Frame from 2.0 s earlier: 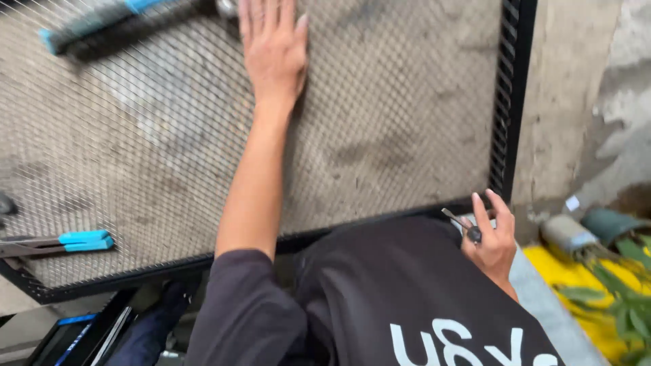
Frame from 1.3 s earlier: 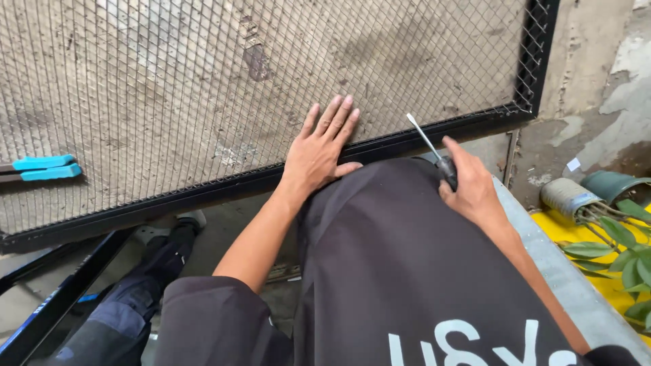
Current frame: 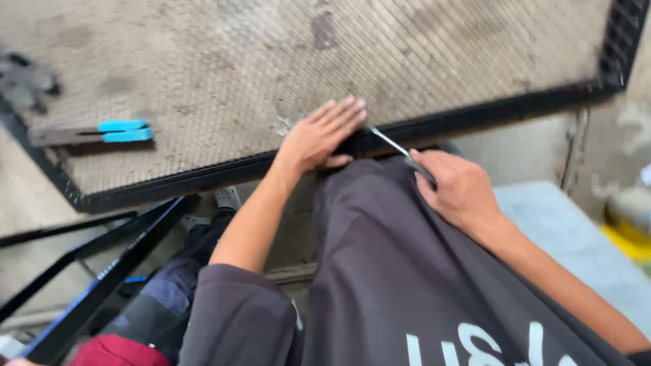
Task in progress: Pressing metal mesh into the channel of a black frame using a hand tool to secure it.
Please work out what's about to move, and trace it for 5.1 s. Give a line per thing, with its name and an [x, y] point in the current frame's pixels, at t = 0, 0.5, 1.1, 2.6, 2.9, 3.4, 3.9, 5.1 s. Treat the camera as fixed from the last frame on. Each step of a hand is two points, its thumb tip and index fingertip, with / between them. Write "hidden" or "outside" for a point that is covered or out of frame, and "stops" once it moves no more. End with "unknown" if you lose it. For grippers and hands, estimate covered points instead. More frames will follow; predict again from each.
flathead screwdriver with black handle: [409, 158] [384, 153] [389, 146] [353, 160] [349, 156] [352, 144] [344, 143] [318, 162]
left hand: [349, 155]/[365, 109] [352, 149]/[371, 110] [352, 150]/[370, 110] [315, 157]/[332, 113] [316, 155]/[334, 118] [317, 155]/[335, 120] [318, 155]/[336, 121] [290, 162]/[304, 123]
right hand: [417, 172]/[413, 154] [386, 175]/[384, 159] [397, 153]/[394, 147] [357, 173]/[357, 166] [351, 167]/[353, 163] [356, 156]/[361, 156] [349, 153]/[353, 154] [322, 167]/[325, 169]

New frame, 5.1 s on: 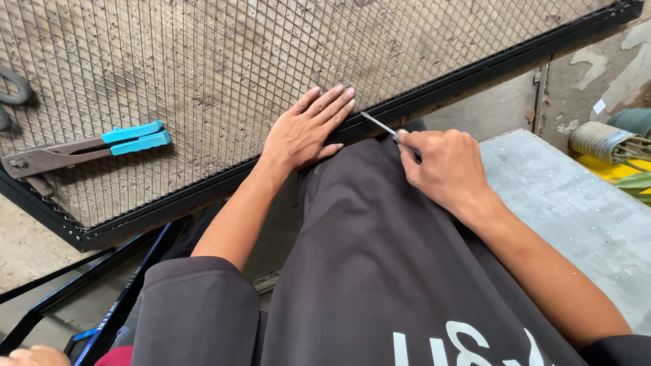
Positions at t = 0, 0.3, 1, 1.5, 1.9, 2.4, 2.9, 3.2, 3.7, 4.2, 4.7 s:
flathead screwdriver with black handle: [397, 136] [379, 128] [411, 171] [311, 183] [285, 182] [291, 163] [269, 194] [267, 188] [265, 192] [204, 217] [201, 212]
left hand: [342, 148]/[355, 102] [342, 148]/[353, 102] [287, 172]/[276, 136] [263, 179]/[261, 148] [262, 179]/[259, 149] [260, 180]/[256, 149] [249, 182]/[241, 155] [250, 185]/[243, 156] [211, 199]/[203, 167] [193, 206]/[184, 177] [189, 207]/[183, 177]
right hand: [405, 140]/[404, 142] [385, 137]/[390, 141] [422, 179]/[417, 168] [317, 191]/[315, 181] [289, 192]/[291, 186] [296, 174]/[303, 170] [274, 200]/[277, 195] [270, 194]/[274, 191] [265, 200]/[269, 186] [210, 225]/[211, 218] [203, 225]/[209, 219]

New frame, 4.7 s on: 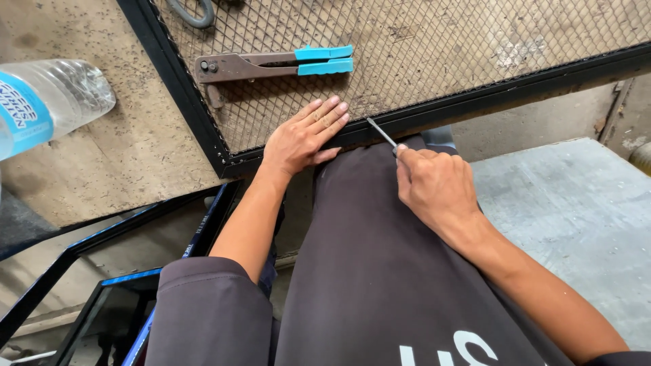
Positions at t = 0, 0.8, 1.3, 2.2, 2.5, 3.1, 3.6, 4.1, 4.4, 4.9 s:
flathead screwdriver with black handle: [397, 147] [411, 146] [408, 151] [414, 146] [398, 129] [376, 157] [344, 160] [338, 164] [325, 147] [438, 162]
right hand: [402, 160]/[399, 157] [419, 155]/[417, 153] [414, 160]/[413, 157] [419, 159]/[418, 154] [405, 139]/[412, 145] [387, 168]/[380, 161] [350, 175]/[350, 169] [348, 179]/[342, 166] [333, 163]/[337, 155] [447, 171]/[443, 161]

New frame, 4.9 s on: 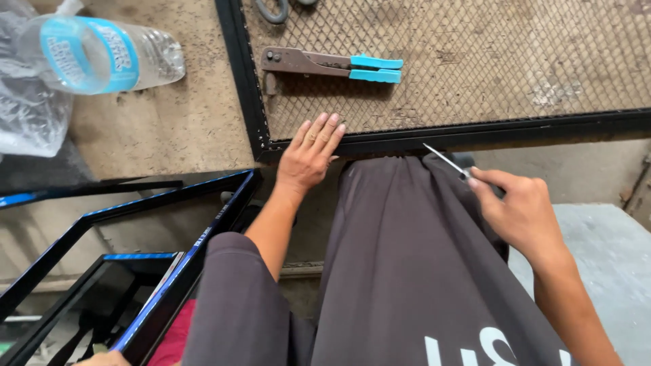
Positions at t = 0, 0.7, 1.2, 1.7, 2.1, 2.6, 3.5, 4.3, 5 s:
flathead screwdriver with black handle: [466, 175] [471, 167] [459, 155] [453, 149] [445, 145] [503, 141] outside outside outside
left hand: [331, 151]/[343, 127] [298, 130]/[277, 110] [287, 116]/[263, 91] [276, 103]/[257, 75] [272, 98]/[255, 71] [264, 103]/[251, 71] outside outside outside
right hand: [474, 184]/[470, 176] [479, 177]/[475, 166] [466, 167]/[464, 152] [459, 160]/[456, 145] [456, 158]/[458, 130] [483, 151]/[483, 133] outside outside outside

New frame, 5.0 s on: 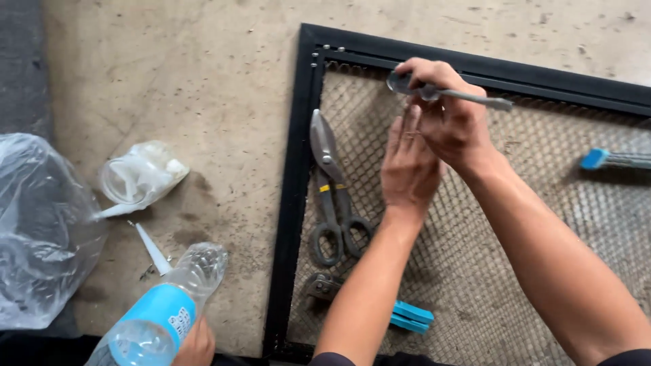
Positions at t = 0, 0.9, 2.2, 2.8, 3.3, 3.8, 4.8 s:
flathead screwdriver with black handle: [437, 93] [466, 101] outside outside outside outside outside
left hand: [437, 139]/[435, 108] [425, 130]/[427, 103] [426, 125]/[420, 99] [430, 126]/[423, 101] [623, 134]/outside outside outside
right hand: [419, 88]/[414, 82] [440, 95]/[439, 93] [644, 121]/[635, 108] outside outside outside outside

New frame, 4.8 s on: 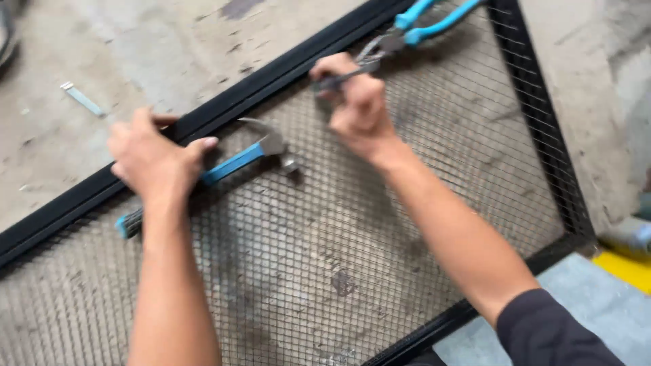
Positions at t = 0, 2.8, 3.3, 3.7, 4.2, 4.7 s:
flathead screwdriver with black handle: [343, 78] [608, 234] [611, 232] [624, 228] [626, 189] outside
left hand: [213, 136]/[171, 119] [348, 217]/[349, 206] [553, 181]/[529, 154] [560, 151]/[526, 126] [556, 95]/[517, 102] [546, 97]/[527, 102]
right hand: [335, 85]/[321, 68] [582, 233]/[592, 227] [587, 237]/[587, 231] [604, 229]/[602, 225] [610, 204]/[606, 196] outside

